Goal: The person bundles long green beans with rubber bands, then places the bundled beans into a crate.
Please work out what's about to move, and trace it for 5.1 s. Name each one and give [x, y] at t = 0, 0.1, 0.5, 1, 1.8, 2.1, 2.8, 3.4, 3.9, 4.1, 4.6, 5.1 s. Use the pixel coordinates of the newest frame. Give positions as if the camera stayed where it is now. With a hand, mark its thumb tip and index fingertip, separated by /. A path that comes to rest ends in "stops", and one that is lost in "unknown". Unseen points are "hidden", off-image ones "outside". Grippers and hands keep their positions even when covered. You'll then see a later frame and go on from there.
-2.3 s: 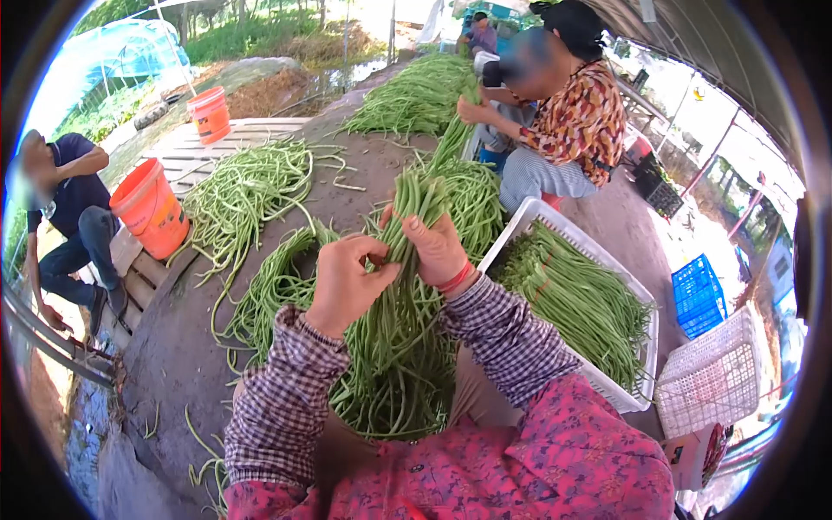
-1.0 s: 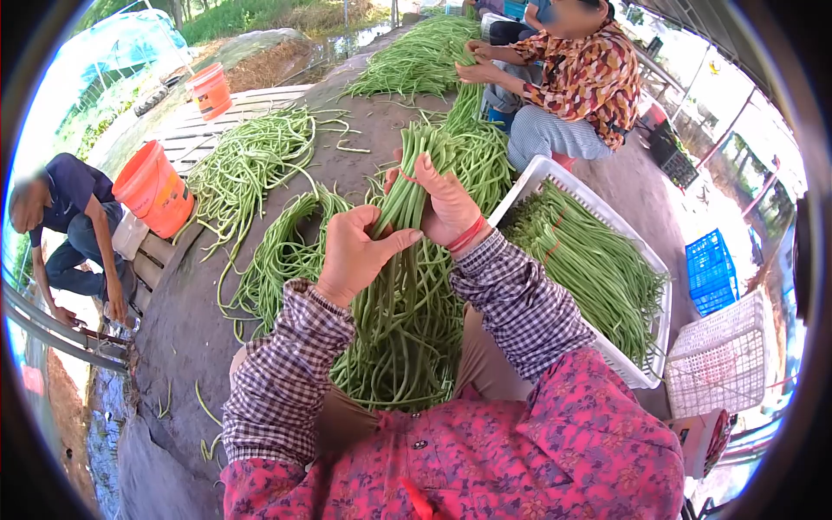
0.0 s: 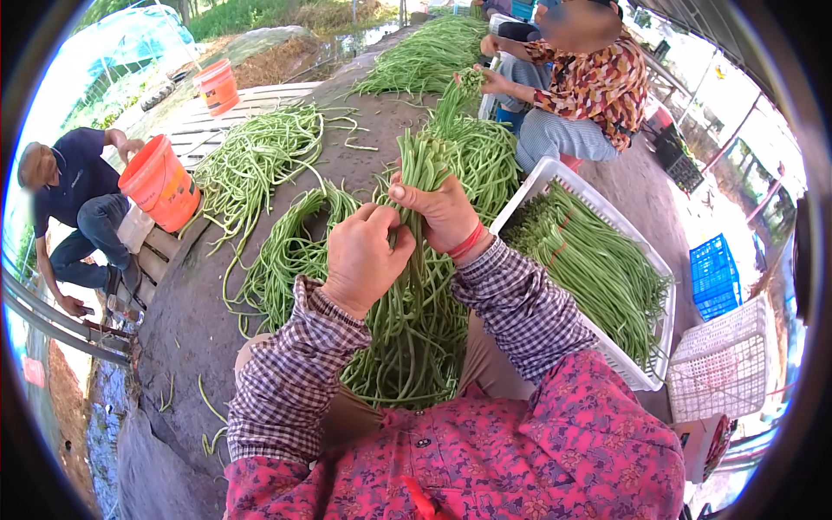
bundle of long green beans: [417, 227] [417, 235] [416, 240] [408, 233] [396, 208] [412, 183] [433, 176] [483, 147] [434, 152] [435, 147] [436, 147] [421, 138]
left hand: [401, 234]/[391, 229] [399, 234]/[391, 227] [397, 239]/[391, 232] [400, 232]/[371, 183] [351, 241]/[387, 191] [371, 209]/[356, 184] [386, 210]/[388, 210] [434, 235]/[429, 219] [402, 221]/[402, 222] [371, 212]/[395, 211] [353, 217]/[358, 210] [315, 204]/[309, 191]
right hand: [396, 190]/[397, 167] [396, 186]/[400, 168] [401, 178]/[404, 163] [401, 169]/[389, 146] [426, 18]/[398, 25] [418, 6]/[411, 22] outside/[470, 3] outside outside outside [466, 3]/[449, 4] [480, 13]/[448, 4]

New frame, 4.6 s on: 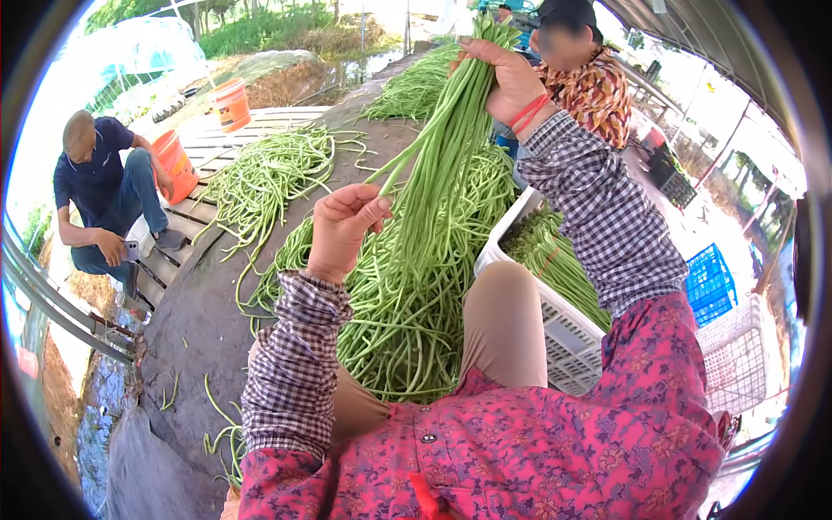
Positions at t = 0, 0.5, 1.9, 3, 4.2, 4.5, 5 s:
bundle of long green beans: [449, 149] [439, 143] [478, 138] [421, 195] [432, 193] [433, 199] [434, 188]
left hand: [384, 200]/[388, 196] [347, 197]/[341, 187] [393, 265]/[386, 231] [435, 240]/[442, 207] [407, 221]/[424, 202] [399, 213]/[425, 206] [405, 219]/[432, 206]
right hand: [471, 45]/[458, 44] [480, 54]/[459, 47] [490, 36]/[487, 36] [409, 105]/[405, 79] [460, 113]/[427, 115] [472, 117]/[431, 115] [480, 104]/[435, 104]

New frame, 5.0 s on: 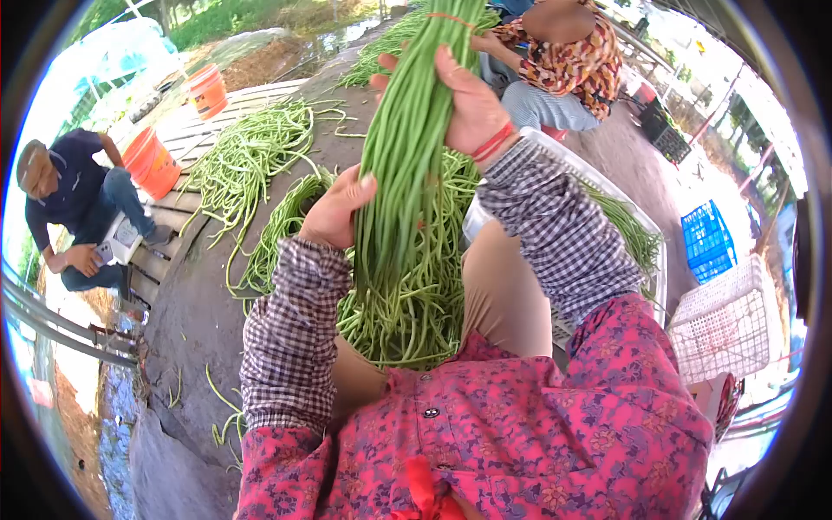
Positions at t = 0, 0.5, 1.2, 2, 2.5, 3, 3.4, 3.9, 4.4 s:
bundle of long green beans: [407, 143] [425, 151] [724, 188] [562, 234] [564, 224] [584, 221] stops
bundle of long green beans: [342, 203] [342, 203] [342, 203] [342, 203] [342, 203] [342, 203] [335, 210] [349, 174] [308, 133]
left hand: [371, 176]/[404, 161] [465, 260]/[466, 227] [456, 282]/[456, 276] [431, 305]/[431, 296] [431, 313]/[433, 304] [318, 250]/[319, 245] [325, 193]/[318, 195] [343, 178]/[342, 164] [319, 153]/[306, 111]
right hand: [445, 45]/[396, 52] [486, 190]/[463, 136] [729, 130]/[726, 123] [570, 218]/[577, 202] [554, 200]/[566, 192] [558, 192]/[566, 195] [558, 198]/[569, 193] [548, 175]/[561, 162] [329, 128]/[323, 106]

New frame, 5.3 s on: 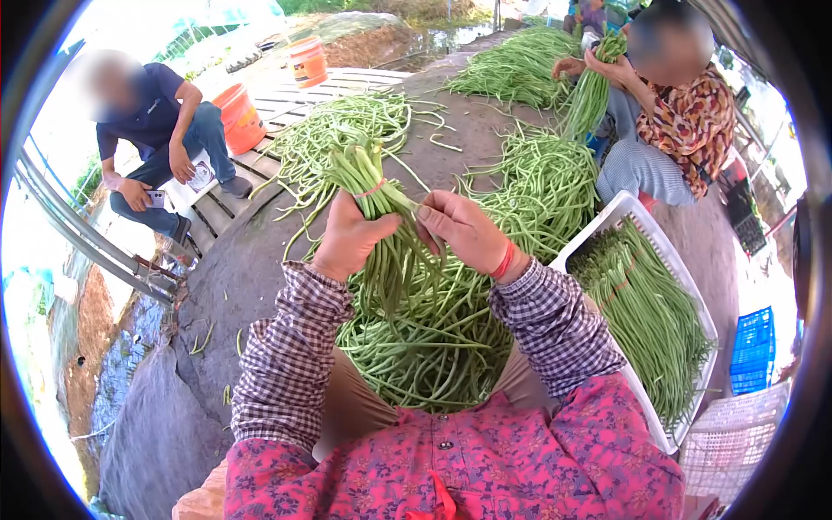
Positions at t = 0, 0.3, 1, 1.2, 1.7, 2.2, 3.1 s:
bundle of long green beans: [387, 234] [392, 234] [382, 227] [388, 230] [329, 218] [381, 221] [364, 212]
few pale long beans: [413, 214] [409, 211] [435, 201] [431, 215] [488, 219] [463, 206] [465, 218]
left hand: [397, 220]/[391, 187] [393, 216]/[391, 190] [373, 216]/[379, 176] [392, 215]/[392, 182] [292, 201]/[307, 155] [373, 191]/[380, 162] [318, 175]/[323, 150]
right hand: [416, 212]/[420, 227] [408, 217]/[417, 225] [401, 212]/[406, 202] [405, 224]/[408, 217] [523, 148]/[515, 170] [424, 213]/[424, 205] [472, 225]/[459, 234]

